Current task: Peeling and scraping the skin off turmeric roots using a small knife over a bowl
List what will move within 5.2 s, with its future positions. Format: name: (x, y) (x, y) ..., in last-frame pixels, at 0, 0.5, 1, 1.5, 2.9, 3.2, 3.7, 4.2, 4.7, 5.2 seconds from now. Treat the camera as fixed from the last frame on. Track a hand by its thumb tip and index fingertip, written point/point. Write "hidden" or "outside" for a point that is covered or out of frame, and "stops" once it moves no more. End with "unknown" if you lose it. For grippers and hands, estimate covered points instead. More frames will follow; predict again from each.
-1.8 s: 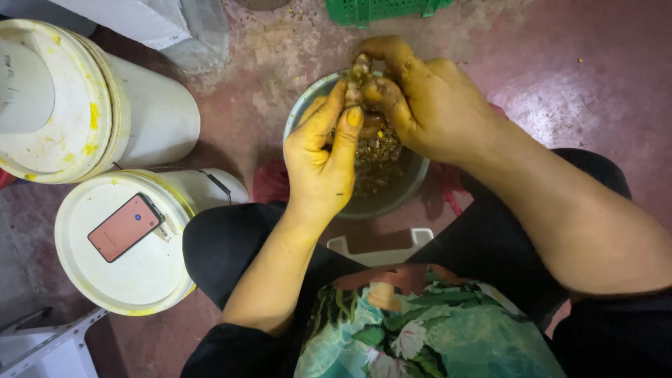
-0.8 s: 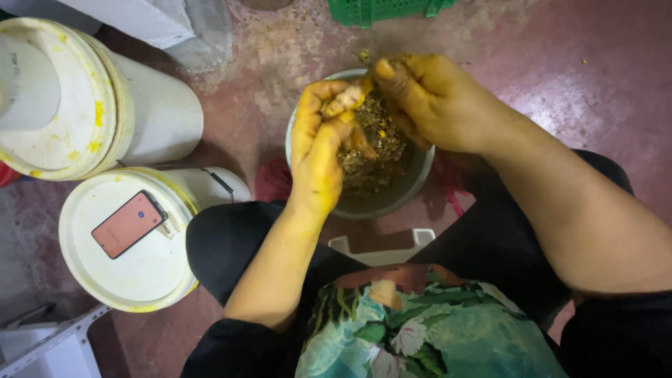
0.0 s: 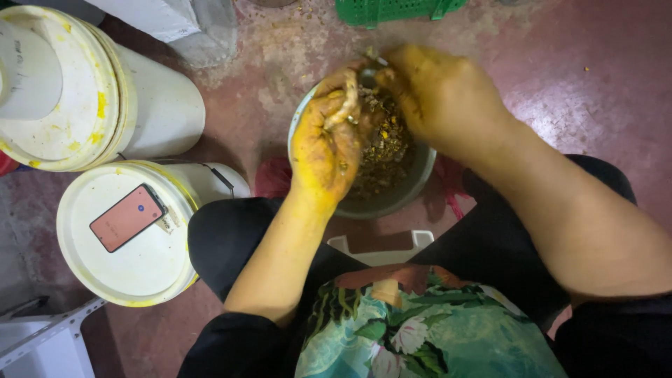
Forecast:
small knife: (371, 71) (358, 107) (347, 113) (347, 110) (345, 113) (339, 128) (334, 135) (330, 136) (334, 132) (326, 124)
curved turmeric root: (345, 100) (333, 92) (329, 92) (329, 93) (324, 93) (325, 99) (308, 90) (317, 96) stops
left hand: (340, 103)/(350, 79) (324, 69)/(345, 51) (325, 72)/(340, 66) (321, 69)/(341, 71) (282, 66)/(317, 78) (282, 78)/(325, 89) (293, 58)/(310, 58) (293, 65)/(319, 82) (300, 73)/(320, 88) (300, 71)/(322, 83)
right hand: (382, 77)/(387, 59) (377, 108)/(378, 71) (374, 136)/(359, 103) (364, 135)/(366, 110) (351, 140)/(356, 129) (364, 145)/(359, 134) (344, 154)/(359, 142) (348, 145)/(350, 134) (354, 145)/(359, 130) (338, 148)/(348, 129)

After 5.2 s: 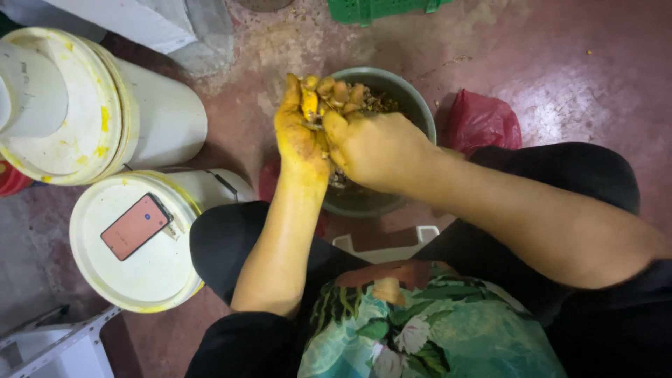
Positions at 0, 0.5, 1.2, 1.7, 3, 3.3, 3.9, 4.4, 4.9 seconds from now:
small knife: (318, 126) (319, 136) (331, 88) (310, 147) (320, 98) (316, 138) (322, 102) (318, 107) (320, 111)
curved turmeric root: (309, 102) (303, 109) (307, 98) (302, 114) (300, 114) (295, 114) (307, 114) stops
left hand: (289, 75)/(312, 85) (285, 83)/(304, 92) (284, 64)/(311, 68) (287, 68)/(295, 94) (286, 67)/(293, 84) (276, 69)/(290, 93) (293, 67)/(312, 68) (299, 78)/(308, 68) (302, 82)/(312, 73)
right hand: (331, 149)/(340, 129) (338, 152)/(338, 139) (343, 112)/(340, 74) (328, 163)/(337, 146) (334, 118)/(343, 101) (330, 149)/(336, 138) (338, 122)/(335, 85) (336, 127)/(337, 103) (336, 131)/(335, 109)

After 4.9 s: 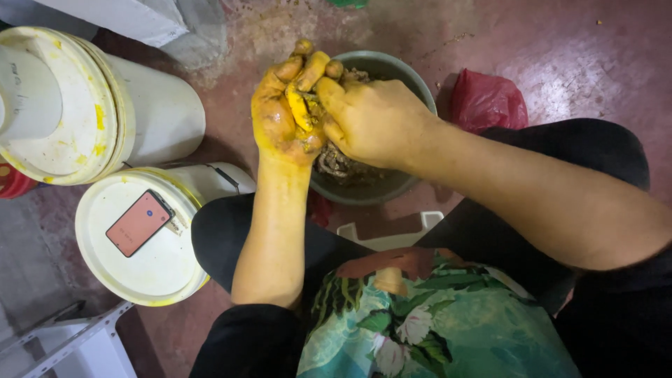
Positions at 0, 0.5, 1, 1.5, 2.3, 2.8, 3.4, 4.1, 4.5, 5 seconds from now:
small knife: (313, 99) (444, 116) (433, 124) (355, 75) (360, 64) (351, 72) (339, 81) (379, 35) (388, 27) (358, 61)
curved turmeric root: (298, 107) (293, 110) (271, 107) (327, 80) (337, 69) (330, 72) (325, 77) (335, 81) (340, 84) (334, 83)
left hand: (291, 68)/(301, 58) (287, 69)/(295, 62) (261, 66)/(264, 56) (296, 55)/(315, 24) (331, 106)/(329, 43) (323, 104)/(325, 48) (320, 107)/(325, 57) (338, 97)/(327, 39) (366, 99)/(335, 46) (320, 90)/(333, 65)
right hand: (330, 119)/(329, 95) (327, 131)/(337, 118) (322, 162)/(333, 146) (321, 113)/(333, 74) (339, 91)/(369, 59) (333, 92)/(367, 70) (336, 96)/(348, 68) (348, 52)/(352, 46) (348, 39)/(360, 42) (343, 86)/(375, 58)

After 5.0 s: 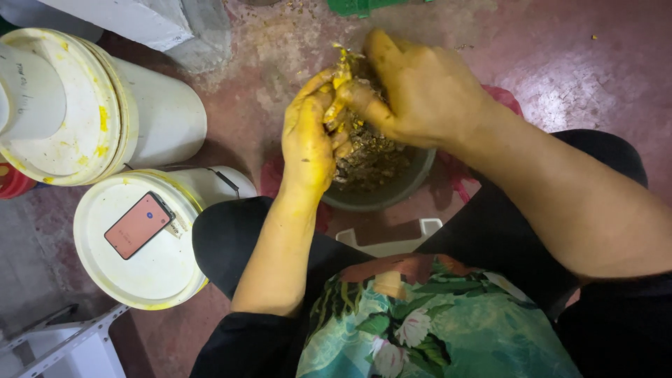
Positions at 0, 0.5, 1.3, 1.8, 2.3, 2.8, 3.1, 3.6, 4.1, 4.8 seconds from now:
small knife: (363, 67) (349, 98) (340, 107) (360, 66) (350, 99) (353, 67) (352, 80) (344, 103) (348, 103) (342, 116)
curved turmeric root: (339, 88) (333, 90) (329, 90) (337, 81) (338, 91) (330, 87) (335, 88) (325, 91) (330, 82) (324, 99)
left hand: (325, 95)/(337, 71) (290, 82)/(345, 74) (290, 78)/(347, 72) (341, 118)/(344, 69) (342, 122)/(339, 70) (336, 114)/(328, 75) (336, 124)/(344, 71) (309, 75)/(336, 75) (321, 83)/(350, 53) (303, 76)/(333, 81)
right hand: (348, 91)/(380, 65) (333, 119)/(344, 66) (341, 126)/(355, 106) (362, 82)/(379, 71) (365, 115)/(367, 96) (364, 99)/(374, 80) (364, 104)/(363, 77) (355, 131)/(353, 90) (354, 138)/(355, 101) (335, 144)/(345, 89)

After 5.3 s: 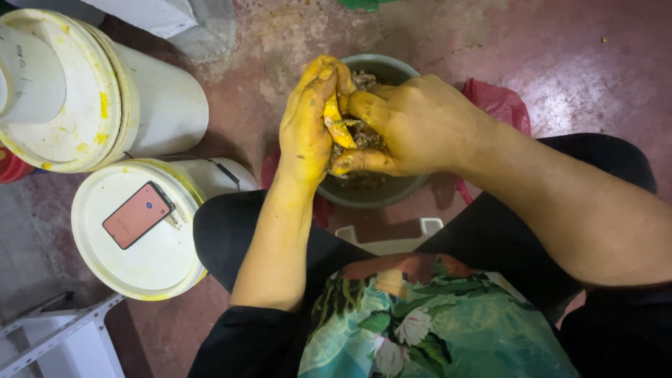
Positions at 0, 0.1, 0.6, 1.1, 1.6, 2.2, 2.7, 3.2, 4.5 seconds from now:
small knife: (352, 124) (353, 126) (348, 143) (354, 145) (352, 127) (357, 129) (342, 101) (466, 107) (491, 122)
curved turmeric root: (336, 123) (337, 121) (324, 115) (329, 120) (338, 121) (344, 129) (307, 99) (328, 130) (335, 98)
left hand: (331, 75)/(341, 94) (330, 70)/(347, 93) (312, 65)/(318, 90) (319, 67)/(321, 95) (321, 71)/(326, 95) (335, 70)/(346, 87) (272, 50)/(310, 57) (294, 57)/(306, 93) (325, 84)/(310, 55)
right hand: (342, 166)/(345, 107) (345, 165)/(354, 108) (333, 177)/(357, 128) (339, 155)/(365, 138) (337, 167)/(360, 114) (345, 148)/(366, 117) (358, 116)/(351, 79) (329, 173)/(337, 111) (358, 156)/(378, 140)

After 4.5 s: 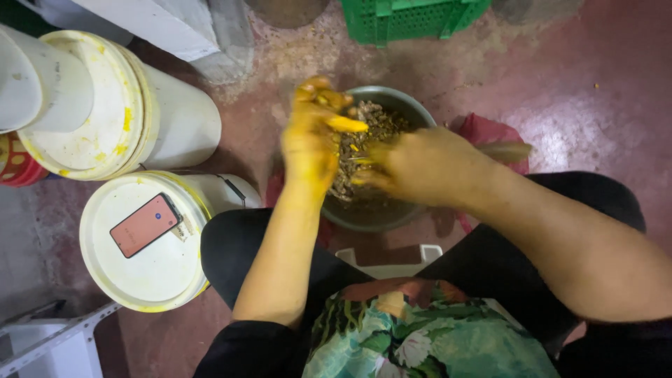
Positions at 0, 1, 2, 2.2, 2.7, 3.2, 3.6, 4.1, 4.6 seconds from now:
small knife: (488, 153) (563, 151) (593, 151) (583, 153) (589, 135) (381, 121) (368, 146) (378, 137) (369, 165)
left hand: (336, 111)/(324, 85) (344, 151)/(344, 128) (358, 174)/(348, 169) (336, 136)/(336, 122) (367, 127)/(371, 130) (318, 105)/(377, 91) (295, 119)/(377, 103) (290, 107)/(381, 93) (291, 107)/(375, 96)
right hand: (364, 178)/(383, 164) (407, 170)/(431, 161) (426, 176)/(446, 159) (420, 179)/(443, 166) (417, 160)/(438, 145) (361, 155)/(391, 107) (371, 163)/(389, 148) (377, 148)/(393, 134) (370, 184)/(387, 172)

